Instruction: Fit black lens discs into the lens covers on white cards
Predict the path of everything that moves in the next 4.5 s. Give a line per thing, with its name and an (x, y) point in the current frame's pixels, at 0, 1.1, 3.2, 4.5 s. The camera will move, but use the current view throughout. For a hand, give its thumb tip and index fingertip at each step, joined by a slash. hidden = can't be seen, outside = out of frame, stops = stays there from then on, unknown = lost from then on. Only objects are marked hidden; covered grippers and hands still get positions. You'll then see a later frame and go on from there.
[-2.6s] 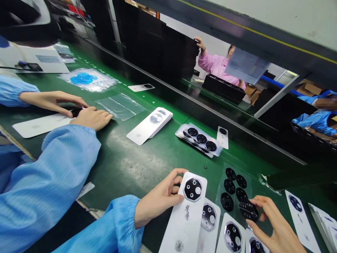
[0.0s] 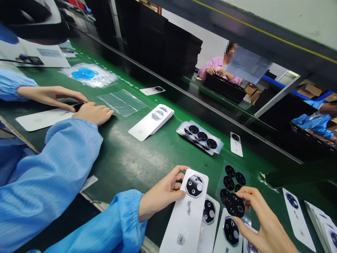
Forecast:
white card with lens cover: (187, 211) (175, 209) (175, 204) (175, 204)
white card with lens cover: (207, 232) (207, 232) (217, 252) (216, 245)
black lens disc: (235, 205) (241, 217) outside (252, 246)
left hand: (189, 196)/(191, 173) (176, 184)/(183, 173) (217, 232)/(212, 211) (215, 227)/(211, 208)
right hand: (237, 212)/(237, 197) (246, 229)/(244, 211) outside/(252, 246) outside/(255, 235)

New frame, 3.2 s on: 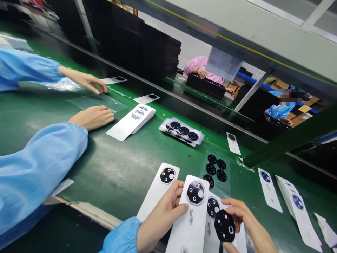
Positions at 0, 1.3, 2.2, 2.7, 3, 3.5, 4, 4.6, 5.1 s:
white card with lens cover: (190, 219) (189, 214) (190, 216) (190, 217) (190, 217) (191, 220) (193, 223) (195, 225) (196, 226)
black lens disc: (225, 226) (225, 214) (226, 212) (224, 209) (219, 206) (214, 202) (204, 199) stops
left hand: (193, 207)/(191, 192) (192, 203)/(190, 190) (194, 204)/(191, 192) (194, 205)/(193, 191) (195, 204)/(192, 192) (195, 208)/(194, 187) (196, 205)/(198, 188) (198, 204)/(200, 190) (197, 204)/(199, 191)
right hand: (227, 235)/(225, 214) (229, 224)/(227, 203) (229, 222)/(228, 202) (228, 218)/(227, 198) (224, 218)/(222, 198) (218, 210)/(217, 195) (212, 210)/(209, 194) (210, 209)/(205, 193) (210, 209)/(205, 193)

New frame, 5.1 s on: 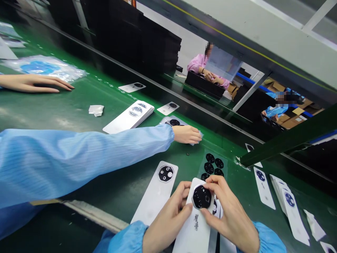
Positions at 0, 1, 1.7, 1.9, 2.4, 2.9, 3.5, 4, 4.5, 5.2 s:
white card with lens cover: (155, 193) (155, 193) (155, 193) (155, 193) (155, 193) (155, 193) (155, 193) (155, 193) (155, 193) (164, 201)
white card with lens cover: (195, 223) (201, 233) hidden hidden hidden hidden hidden (222, 166) (223, 156) (225, 143)
black lens disc: (202, 197) (210, 206) hidden (233, 238) hidden hidden hidden (214, 146) (219, 142) (225, 137)
left hand: (196, 203)/(198, 189) (197, 191)/(197, 195) (203, 195)/(203, 195) (214, 213)/(208, 198) (210, 210)/(205, 192) (213, 203)/(204, 213) (195, 181)/(187, 188) (168, 163)/(172, 154) (152, 181)/(168, 163) (166, 186)/(170, 167)
right hand: (209, 207)/(204, 192) (206, 210)/(202, 194) (217, 198)/(212, 189) (216, 200)/(211, 191) (212, 203)/(211, 191) (212, 204)/(215, 215) (201, 219)/(205, 222) (225, 164)/(223, 162) unknown

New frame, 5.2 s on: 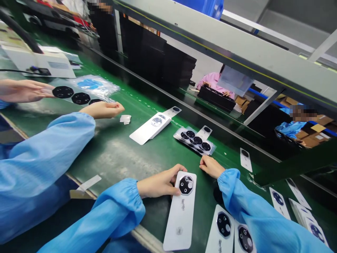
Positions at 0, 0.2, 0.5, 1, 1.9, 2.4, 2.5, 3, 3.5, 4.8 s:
white card with lens cover: (181, 210) (185, 213) (189, 215) (193, 218) (194, 216) (201, 218) (202, 217) (206, 213) (205, 211) (198, 213)
small black piece: (200, 167) (207, 162) (221, 179) (222, 193) (223, 223) (218, 210) (217, 208) (210, 198) (208, 196) (211, 202)
left hand: (184, 194)/(186, 176) (188, 195)/(192, 176) (191, 199)/(196, 179) (194, 201)/(199, 181) (196, 201)/(199, 181) (201, 203)/(202, 183) (201, 203)/(202, 183) (202, 199)/(200, 178) (201, 198)/(200, 179) (202, 193)/(198, 185)
right hand: (197, 164)/(199, 163) (207, 163)/(206, 162) (226, 180)/(221, 183) unknown

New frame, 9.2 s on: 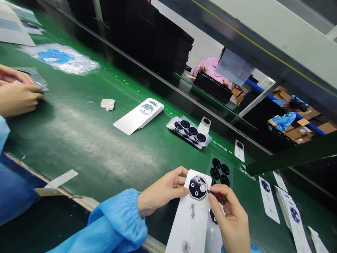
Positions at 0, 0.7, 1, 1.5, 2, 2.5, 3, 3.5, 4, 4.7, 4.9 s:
small black piece: (209, 191) (199, 195) (198, 194) (215, 187) (221, 192) (216, 193) (214, 192) (213, 189) (212, 188) (212, 190) (213, 191)
right hand: (211, 195)/(210, 193) (204, 199)/(200, 200) (202, 199)/(198, 200) (218, 187)/(212, 192) (226, 189)/(215, 195) (222, 189)/(214, 199) (220, 191)/(214, 198) (218, 189)/(213, 194) (215, 188)/(211, 193) (218, 190)/(213, 198) (219, 191)/(214, 199)

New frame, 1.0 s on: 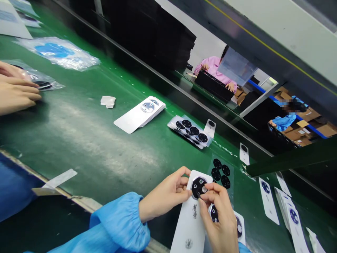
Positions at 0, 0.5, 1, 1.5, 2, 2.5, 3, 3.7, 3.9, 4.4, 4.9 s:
small black piece: (200, 196) (218, 189) (224, 194) (219, 195) (217, 194) (216, 191) (214, 190) (215, 192) (216, 193) (218, 194) (255, 180)
right hand: (204, 201)/(201, 202) (221, 189)/(215, 194) (230, 191)/(218, 197) (225, 191)/(217, 201) (223, 193)/(217, 200) (221, 191)/(216, 196) (219, 190)/(214, 195) (222, 192)/(216, 200) (223, 193)/(216, 201) (224, 192)/(214, 199) (255, 183)/(253, 183)

